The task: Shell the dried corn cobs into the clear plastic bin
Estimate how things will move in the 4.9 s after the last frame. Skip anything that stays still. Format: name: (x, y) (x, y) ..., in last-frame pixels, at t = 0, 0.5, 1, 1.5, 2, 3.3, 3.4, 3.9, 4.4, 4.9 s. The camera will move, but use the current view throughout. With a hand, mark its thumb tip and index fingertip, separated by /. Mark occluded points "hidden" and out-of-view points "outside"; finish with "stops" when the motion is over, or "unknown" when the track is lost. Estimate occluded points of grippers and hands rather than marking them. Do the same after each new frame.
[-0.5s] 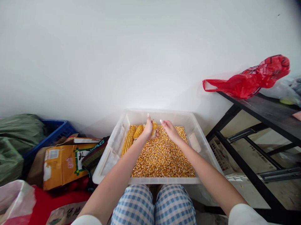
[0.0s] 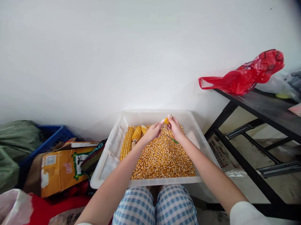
small yellow corn cob: (166, 122) (164, 122) (166, 126) (166, 129) (166, 128) (167, 129) (167, 129) (168, 128) (165, 125) (157, 125)
left hand: (162, 121)/(163, 129) (160, 120)/(163, 130) (167, 128)/(164, 131) (167, 130)/(164, 134) (168, 130)/(163, 135) (172, 135)/(166, 137) (172, 136)/(166, 137) (168, 133)/(164, 133) (157, 120)/(161, 128) (156, 118)/(153, 125)
right hand: (168, 116)/(168, 121) (168, 117)/(167, 121) (168, 118)/(168, 124) (169, 122)/(169, 128) (167, 122)/(168, 126) (166, 120)/(167, 127) (166, 120)/(167, 127) (167, 120)/(167, 126) (169, 122)/(168, 126) (156, 128)/(159, 130)

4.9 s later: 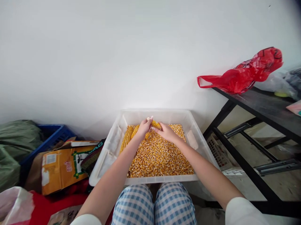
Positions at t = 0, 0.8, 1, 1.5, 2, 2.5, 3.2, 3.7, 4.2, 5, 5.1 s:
left hand: (154, 117)/(152, 124) (157, 119)/(160, 121) unknown
right hand: (155, 127)/(157, 129) (155, 127)/(156, 130) (152, 129)/(151, 130) (151, 129)/(151, 129) (154, 131)/(154, 133) (154, 132)/(153, 130) (153, 137)/(151, 128) (155, 138)/(161, 138) (157, 123)/(154, 127) (158, 121)/(153, 127) (155, 124)/(154, 127)

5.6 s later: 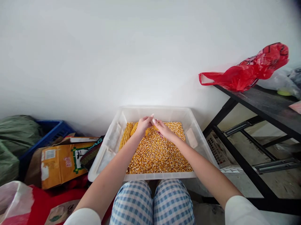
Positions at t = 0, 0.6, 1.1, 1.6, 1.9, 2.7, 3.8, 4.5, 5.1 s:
left hand: (155, 115)/(154, 119) (154, 115)/(152, 119) (153, 115)/(155, 119) (154, 117)/(155, 120) (154, 116)/(159, 117) (157, 119)/(159, 123) (154, 116)/(156, 118) stops
right hand: (154, 121)/(152, 122) (155, 121)/(154, 124) (156, 122)/(155, 126) (153, 128)/(153, 125) (155, 126)/(153, 127) (151, 130)/(151, 127) (156, 120)/(152, 127) (153, 128)/(152, 129) (152, 128)/(152, 125)

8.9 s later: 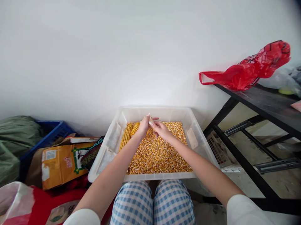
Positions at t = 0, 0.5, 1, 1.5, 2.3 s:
right hand: (151, 124)/(150, 126) (152, 126)/(149, 129) (153, 124)/(150, 127) (150, 126)/(152, 131) (150, 128)/(152, 132)

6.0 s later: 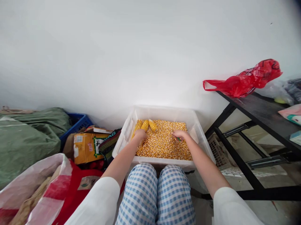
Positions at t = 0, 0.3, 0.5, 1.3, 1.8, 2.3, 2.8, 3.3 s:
green-handled shelling tool: (178, 138) (171, 123) (170, 118) (167, 119) (168, 120) stops
right hand: (170, 133)/(174, 139) (169, 122)/(170, 127) (169, 118)/(168, 120) (166, 118)/(164, 119) (165, 118)/(163, 120) (164, 119)/(163, 122) stops

